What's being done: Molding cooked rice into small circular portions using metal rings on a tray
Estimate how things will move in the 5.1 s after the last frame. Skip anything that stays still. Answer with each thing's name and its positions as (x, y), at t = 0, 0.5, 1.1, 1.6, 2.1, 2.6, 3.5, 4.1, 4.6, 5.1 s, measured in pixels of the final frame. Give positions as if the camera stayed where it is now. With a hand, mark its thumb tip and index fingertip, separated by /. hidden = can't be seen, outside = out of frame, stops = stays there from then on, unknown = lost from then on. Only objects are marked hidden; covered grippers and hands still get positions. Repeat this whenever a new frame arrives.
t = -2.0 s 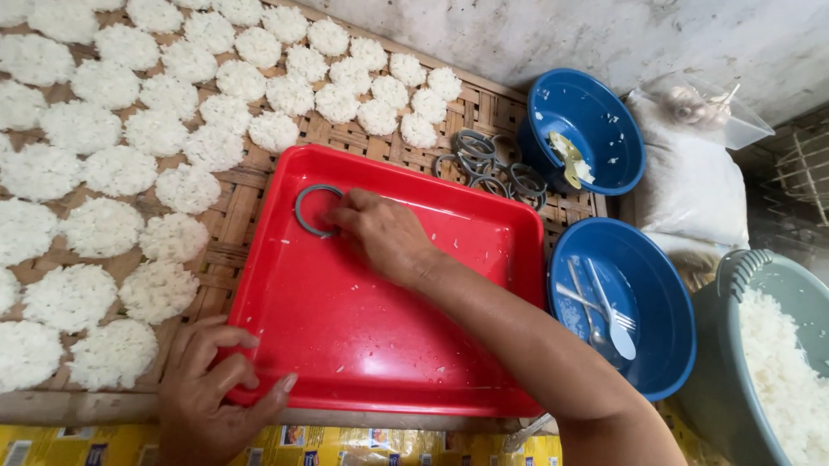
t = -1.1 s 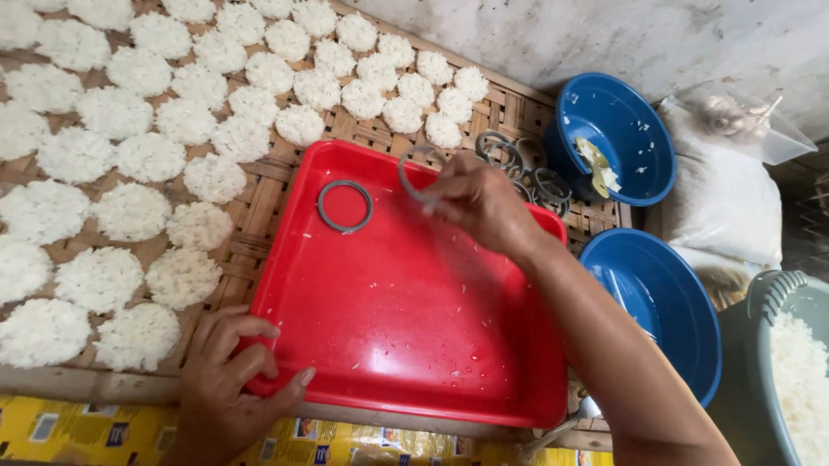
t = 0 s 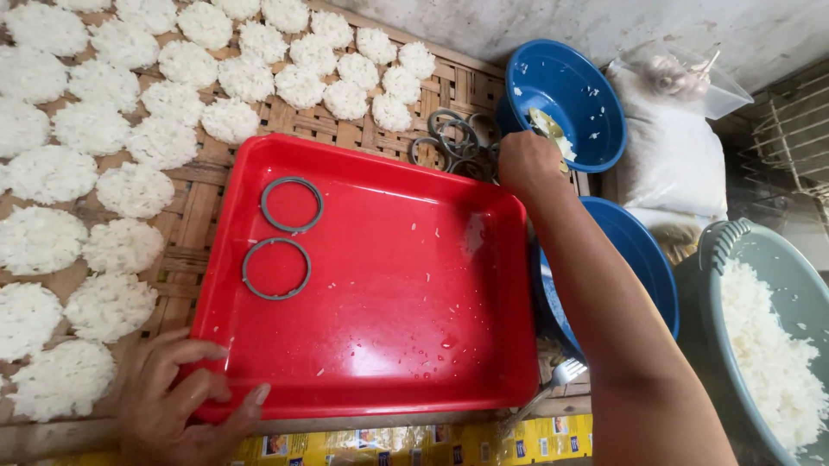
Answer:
gray metal ring: hidden (496, 136) (269, 341) stops
gray metal ring: hidden hidden hidden hidden hidden (462, 134) (356, 224) (353, 213) stops
gray metal ring: hidden hidden hidden hidden hidden hidden (441, 130) (445, 125) (474, 104) (351, 283)
left hand: (260, 389)/(221, 405) (265, 387)/(227, 400) (263, 387)/(233, 360) (255, 389)/(224, 400) (235, 384)/(206, 413) (267, 404)/(227, 391) (273, 401)/(240, 385) (271, 398)/(232, 392) stops
right hand: (514, 164)/(517, 168) (492, 150)/(497, 152) (321, 354)/(310, 357) (430, 180)/(417, 180) (477, 161)/(483, 186) (480, 158)/(476, 151) (383, 243)/(363, 242) (465, 150)/(455, 139) (475, 133)/(474, 125) (391, 304)/(370, 303)

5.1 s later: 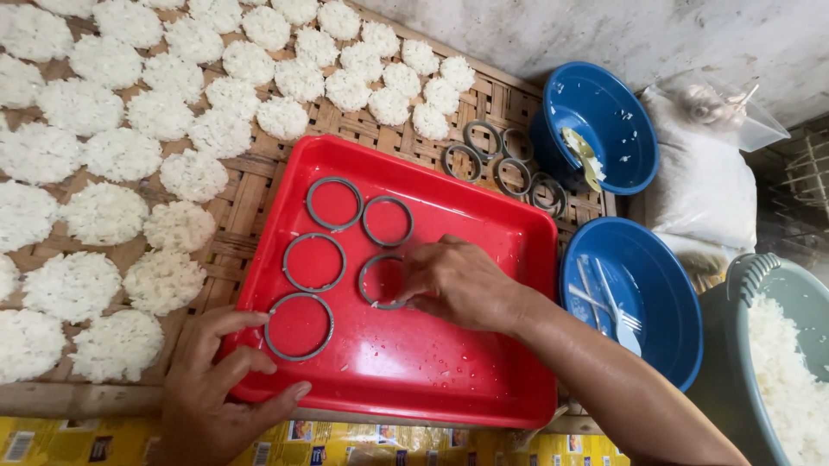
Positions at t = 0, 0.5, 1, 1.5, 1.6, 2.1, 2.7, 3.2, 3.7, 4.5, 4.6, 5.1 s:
gray metal ring: (385, 281) (379, 259) stops
gray metal ring: (461, 162) (461, 162) (461, 162) (476, 154) (484, 148) (374, 315) (383, 311) stops
gray metal ring: (545, 194) (545, 194) (545, 194) (545, 194) (545, 194) (545, 194) (547, 188) (539, 184) (529, 148) (440, 226) stops
gray metal ring: (512, 176) (512, 176) (512, 176) (512, 176) (512, 176) (512, 176) (512, 176) (512, 176) (512, 176) (503, 169) (500, 168) (510, 156)
left hand: (303, 385)/(267, 379) (298, 385)/(255, 392) (293, 393)/(258, 389) (311, 409)/(275, 371) (311, 410)/(279, 359) (315, 405)/(271, 381) (303, 402)/(266, 385) (243, 381)/(261, 331) (298, 402)/(265, 385) (308, 404)/(270, 381) stops
right hand: (420, 305)/(399, 302) (463, 201)/(460, 202) (498, 169)/(495, 176) (486, 180)/(486, 171) (496, 181)/(497, 170) (402, 335)/(399, 334) (569, 210)/(545, 201) (532, 207)/(531, 199) (525, 189)/(521, 181) (528, 188)/(516, 177) (517, 196)/(509, 178) (511, 183)/(516, 177)

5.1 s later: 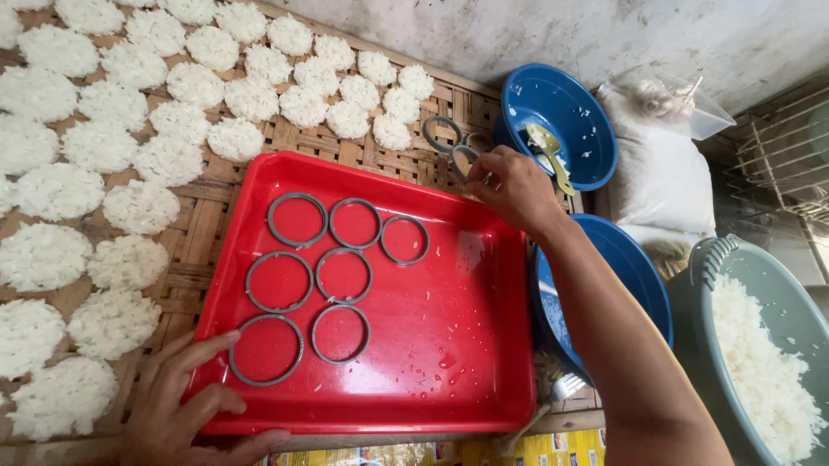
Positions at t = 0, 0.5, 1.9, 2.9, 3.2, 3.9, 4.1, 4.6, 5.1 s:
gray metal ring: (469, 164) (395, 289) stops
gray metal ring: (498, 193) (498, 193) (390, 349) (386, 341) stops
gray metal ring: (442, 133) (442, 133) (442, 133) (438, 131) (442, 141) (452, 246) stops
gray metal ring: (478, 145) (478, 145) (478, 145) (478, 145) (478, 145) (478, 145) (476, 155) (475, 165) (439, 301)
left hand: (284, 432)/(236, 417) (284, 429)/(237, 411) (282, 430)/(235, 412) (208, 414)/(227, 357) (219, 411)/(227, 351) (277, 431)/(243, 401) (268, 439)/(240, 406) (274, 425)/(243, 387) (273, 432)/(255, 364)
right hand: (473, 191)/(477, 185) (426, 304)/(415, 303) (406, 375)/(397, 359) (470, 160)/(461, 141) (450, 166)/(453, 150) (462, 269)/(455, 257) (488, 182)/(476, 162) (481, 190)/(484, 185) (463, 321)/(445, 304)

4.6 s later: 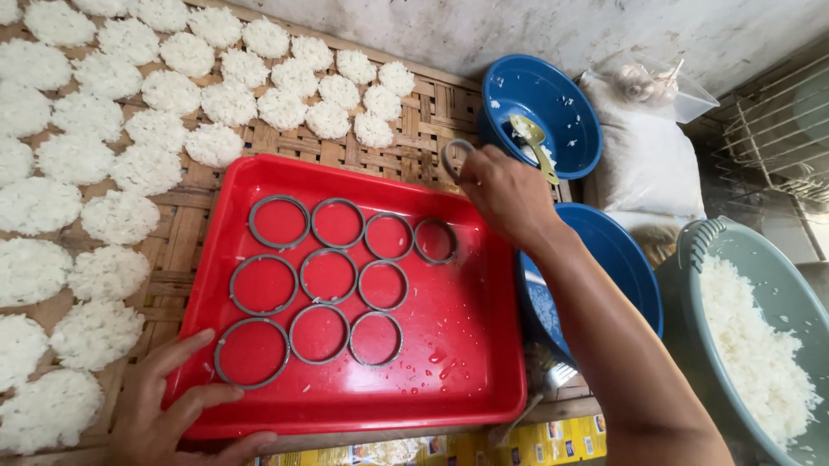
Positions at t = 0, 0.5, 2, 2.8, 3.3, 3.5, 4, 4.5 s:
gray metal ring: (460, 159) (430, 300) (441, 298) stops
blue plastic rice bowl: (541, 118) (541, 118) (541, 118) (524, 115) (536, 118) (538, 121) (524, 119) (529, 113)
olive green rice paddle: (536, 148) (536, 148) (515, 150) (576, 156) (538, 159) (546, 134) (516, 146) (554, 114)
clump of cooked rice: (534, 153) (534, 153) (534, 153) (534, 153) (529, 126) (554, 102) (513, 114) (513, 123)
left hand: (266, 433)/(232, 396) (266, 439)/(243, 372) (352, 324)/(346, 273) (483, 140)/(455, 105) (489, 148)/(461, 108) (487, 157)/(460, 116) (478, 150)/(450, 114) (488, 154)/(454, 117)
right hand: (468, 184)/(471, 178) (455, 317)/(436, 302) (531, 129)/(547, 142) (580, 152)/(574, 157) (528, 165)/(525, 166) (553, 130)/(537, 147) (539, 158)/(521, 152) (564, 125)/(551, 126)

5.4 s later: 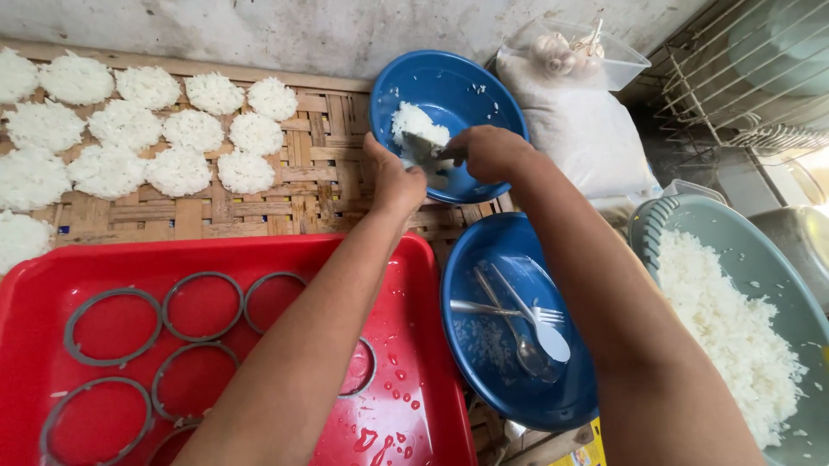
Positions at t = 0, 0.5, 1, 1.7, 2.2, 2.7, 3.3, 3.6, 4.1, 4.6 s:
blue plastic rice bowl: (448, 126) (458, 121) (455, 126) (450, 129) (463, 122) (462, 126) (463, 125) (465, 129) (459, 130) (455, 134)
olive green rice paddle: (440, 154) (467, 124) (428, 156) (433, 161) (510, 115) (498, 114) (442, 159) (488, 120) (511, 114) (492, 146)
clump of cooked rice: (418, 132) (429, 139) (420, 130) (416, 133) (428, 140) (434, 157) (428, 130) (442, 130) (444, 140) (418, 151)
right hand: (473, 156)/(448, 158) (474, 140)/(466, 132) (449, 168)/(433, 176) (449, 174)/(435, 175) (506, 107)/(506, 105) (495, 102)/(486, 108) (454, 170)/(452, 185) (484, 125)/(483, 144) (502, 122)/(505, 118) (482, 153)/(470, 133)

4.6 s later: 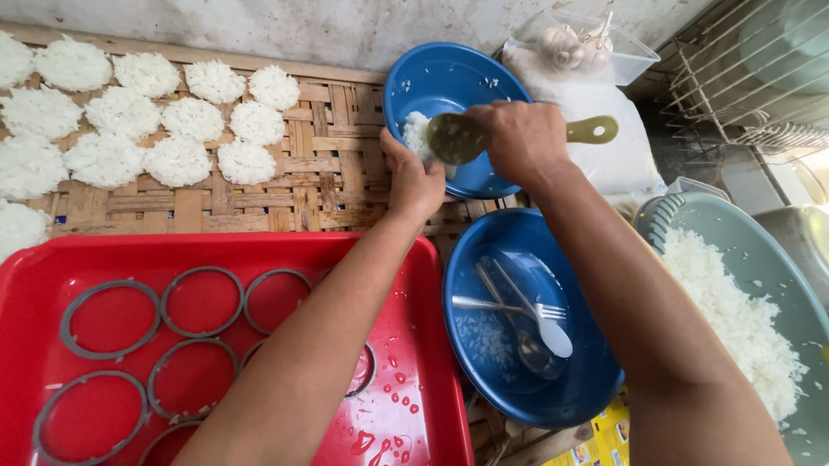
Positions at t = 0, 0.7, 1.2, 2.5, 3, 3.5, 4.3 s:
olive green rice paddle: (499, 133) (523, 136) (504, 203) stops
clump of cooked rice: (422, 137) (433, 140) (427, 132) (447, 138) (464, 143) (448, 147) (428, 139)
left hand: (431, 163)/(384, 128) (435, 163)/(388, 127) (415, 155)/(373, 101) (19, 402)/(32, 307) (20, 416)/(42, 319) (22, 415)/(44, 311) (28, 416)/(41, 318)
right hand: (488, 141)/(476, 119) (521, 128)/(507, 109) (444, 147)/(447, 123) (464, 169)/(457, 137) (472, 120)/(480, 122) (455, 155)/(453, 153) (425, 150)/(434, 144)

